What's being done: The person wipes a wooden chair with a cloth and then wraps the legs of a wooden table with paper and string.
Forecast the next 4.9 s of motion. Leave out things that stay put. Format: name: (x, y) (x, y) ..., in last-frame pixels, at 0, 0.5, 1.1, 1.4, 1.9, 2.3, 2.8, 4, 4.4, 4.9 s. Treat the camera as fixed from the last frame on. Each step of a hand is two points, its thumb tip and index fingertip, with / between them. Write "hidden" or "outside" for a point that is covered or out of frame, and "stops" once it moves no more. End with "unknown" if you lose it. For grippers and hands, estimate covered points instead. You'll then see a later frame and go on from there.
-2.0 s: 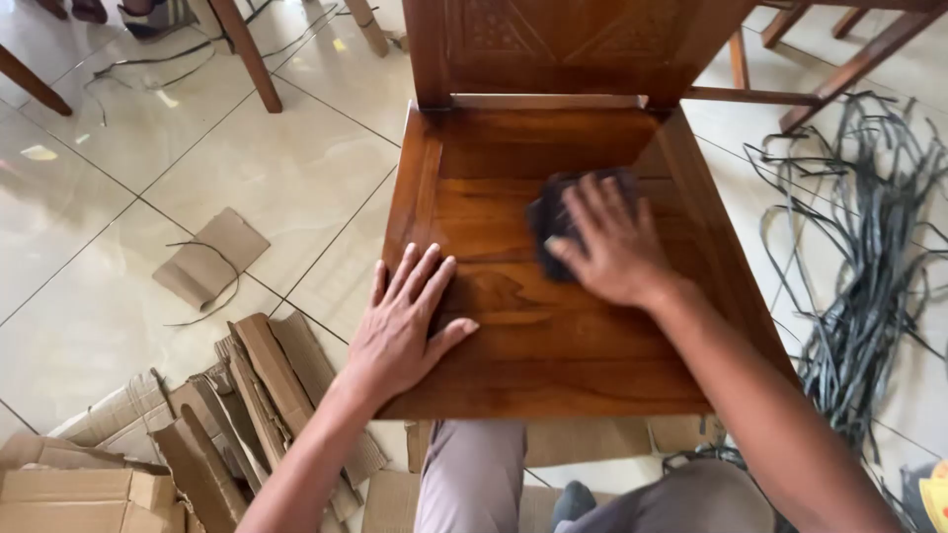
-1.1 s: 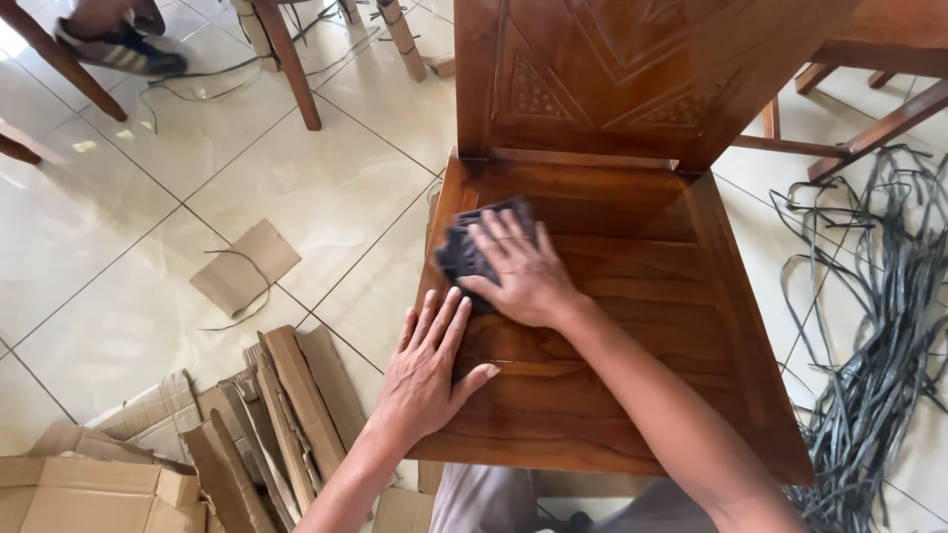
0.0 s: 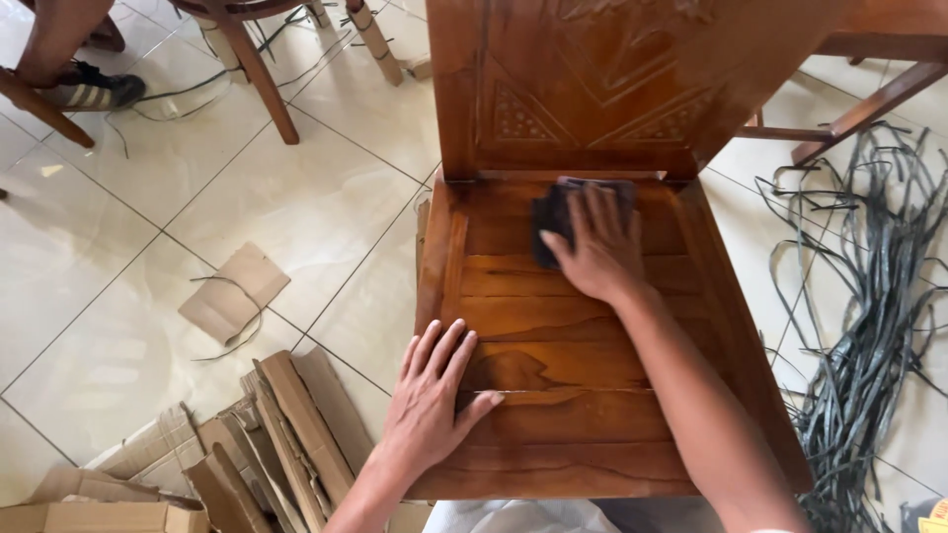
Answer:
dark folded cloth: (581, 222) (439, 253) (659, 216) (696, 305) (640, 221) (515, 203) (485, 200) (694, 310) (683, 268) (647, 233)
left hand: (498, 395)/(466, 331) (447, 300)/(418, 253) (538, 250)/(515, 209) (552, 247)/(524, 202) (539, 233)/(517, 199) (472, 195)/(468, 179) (467, 201)/(452, 184) (538, 242)/(523, 203) (538, 236)/(506, 188) (542, 247)/(512, 200)
right hand: (549, 233)/(579, 187) (424, 290)/(425, 232) (631, 229)/(653, 190) (677, 325)/(695, 274) (622, 231)/(642, 190) (493, 218)/(510, 173) (471, 229)/(477, 185) (676, 341)/(685, 285) (666, 291)/(677, 240) (629, 253)/(639, 205)

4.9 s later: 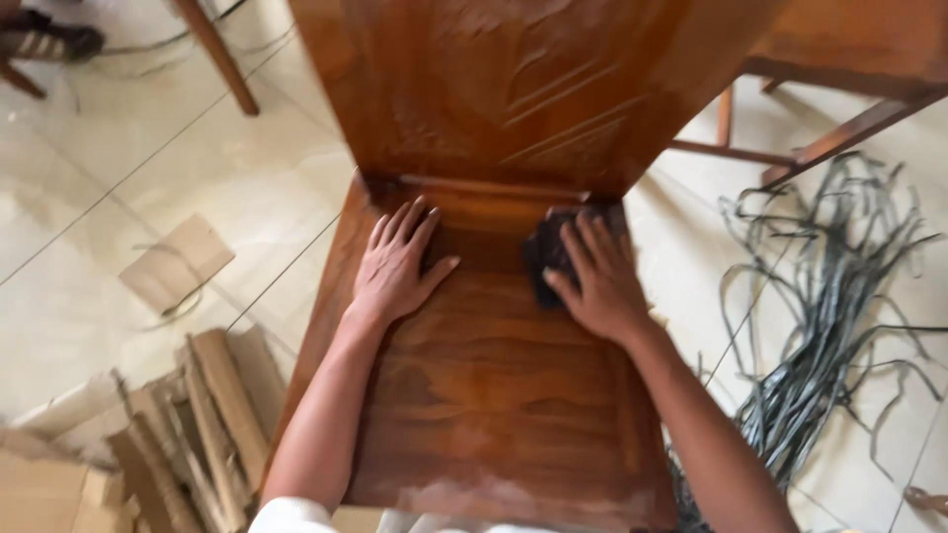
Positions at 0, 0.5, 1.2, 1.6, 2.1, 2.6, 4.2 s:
dark folded cloth: (572, 255) (423, 232) (528, 267) (587, 233) (535, 184) (486, 156) (688, 33)
left hand: (455, 260)/(431, 208) (355, 194)/(355, 181) (449, 242)/(447, 223) (461, 249)/(459, 221) (497, 252)/(486, 224) (500, 253)/(489, 225) (501, 259)/(493, 226)
right hand: (551, 275)/(568, 225) (390, 257)/(408, 203) (508, 291)/(524, 249) (601, 245)/(599, 244) (537, 221)/(522, 188) (483, 193)/(467, 155) (629, 92)/(686, 21)

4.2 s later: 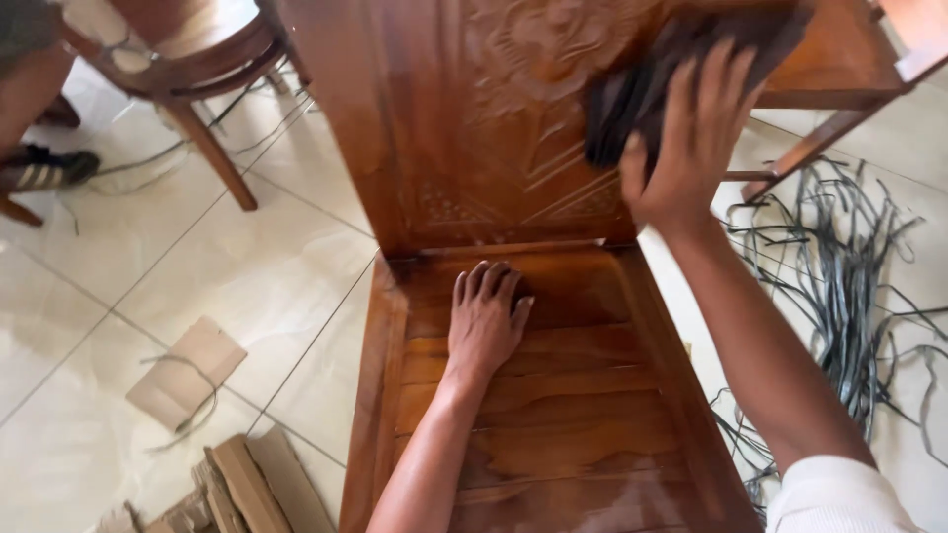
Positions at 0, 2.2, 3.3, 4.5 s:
dark folded cloth: (681, 81) hidden (498, 129) (611, 35)

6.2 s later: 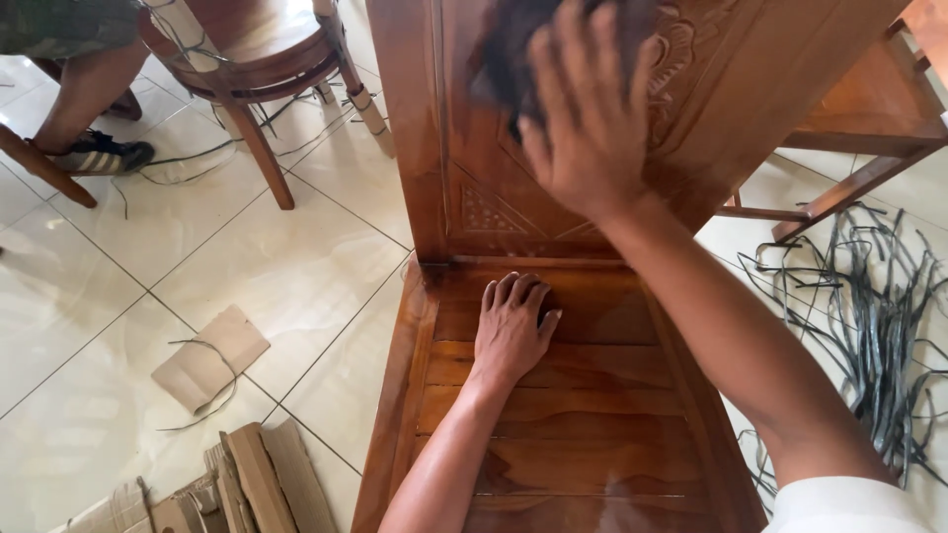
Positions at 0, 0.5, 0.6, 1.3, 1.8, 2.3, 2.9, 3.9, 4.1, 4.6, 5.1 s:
dark folded cloth: (555, 59) (562, 254) (583, 277) (520, 278) (406, 329) (571, 315) (569, 339) (643, 384) (693, 412) (417, 412) (570, 415)
left hand: (557, 313)/(544, 285) (555, 314)/(541, 286) (553, 310)/(539, 284) (472, 311)/(464, 283) (394, 352)/(369, 319) (464, 385)/(442, 337) (430, 370)/(415, 342) (451, 386)/(444, 358) (451, 388)/(444, 362) (399, 451)/(386, 414) (438, 480)/(415, 434)
right hand: (525, 123)/(540, 48) (570, 292)/(548, 259) (589, 315)/(571, 277) (500, 299)/(514, 251) (389, 388)/(379, 328) (556, 349)/(567, 296) (550, 376)/(566, 318) (615, 420)/(639, 362) (651, 440)/(682, 384) (398, 496)/(402, 408) (553, 475)/(567, 403)

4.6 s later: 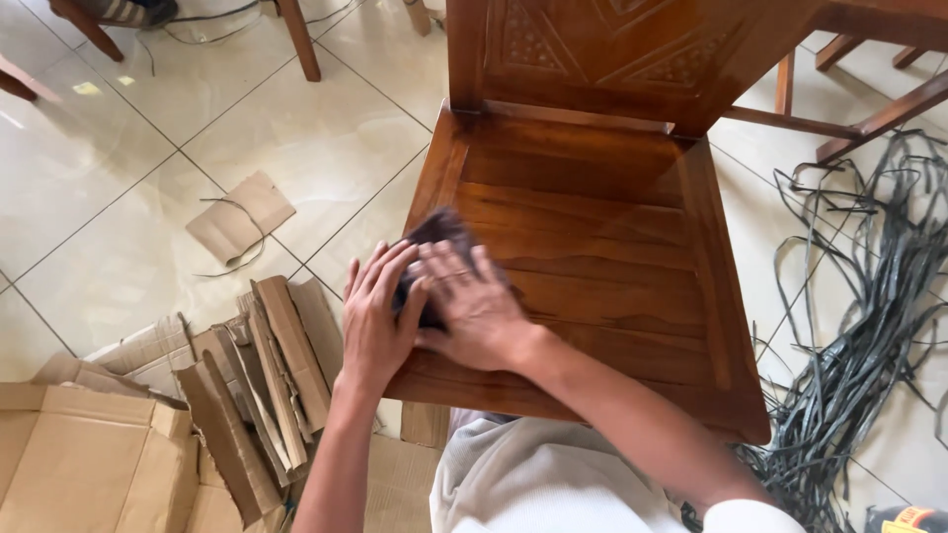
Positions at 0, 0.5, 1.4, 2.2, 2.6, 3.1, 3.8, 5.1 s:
dark folded cloth: (441, 264) (589, 275) (481, 314) (557, 315) (714, 321) (717, 314) (721, 317) (419, 298)
left hand: (426, 282)/(416, 250) (460, 314)/(442, 272) (460, 307)/(442, 264) (474, 306)/(454, 259) (472, 307)/(448, 262) (477, 294)/(455, 252) (478, 291)/(453, 252) (338, 277)/(342, 248)
right hand: (419, 335)/(427, 259) (565, 327)/(587, 264) (446, 401)/(464, 315) (529, 389)/(548, 305) (666, 370)/(703, 310) (669, 363)/(705, 306) (673, 357)/(706, 301) (402, 358)/(395, 291)

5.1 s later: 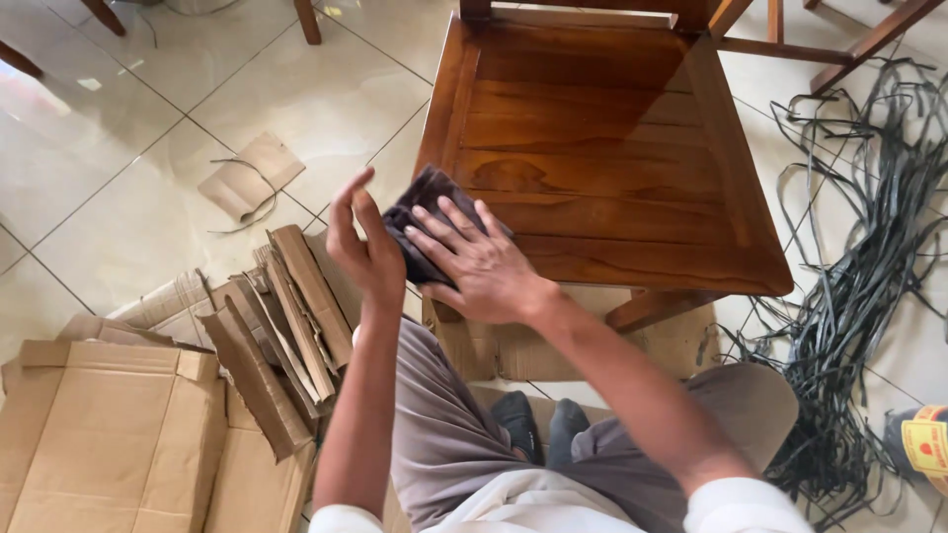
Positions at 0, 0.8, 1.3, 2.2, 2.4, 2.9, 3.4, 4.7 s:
dark folded cloth: (437, 225) (448, 238) (694, 264) (637, 344) (598, 344) (554, 308) stops
left hand: (360, 194)/(363, 169) (403, 241)/(386, 204) (555, 294)/(549, 235) (554, 274)/(537, 226) (553, 274)/(537, 227) (525, 289)/(522, 251) (411, 237)/(391, 196) (387, 188)/(394, 146)
right hand: (420, 286)/(413, 220) (435, 297)/(433, 233) (668, 313)/(678, 264) (636, 340)/(650, 328) (591, 350)/(605, 331) (588, 334)/(602, 303) (804, 254)/(807, 244) (795, 181)/(793, 169)

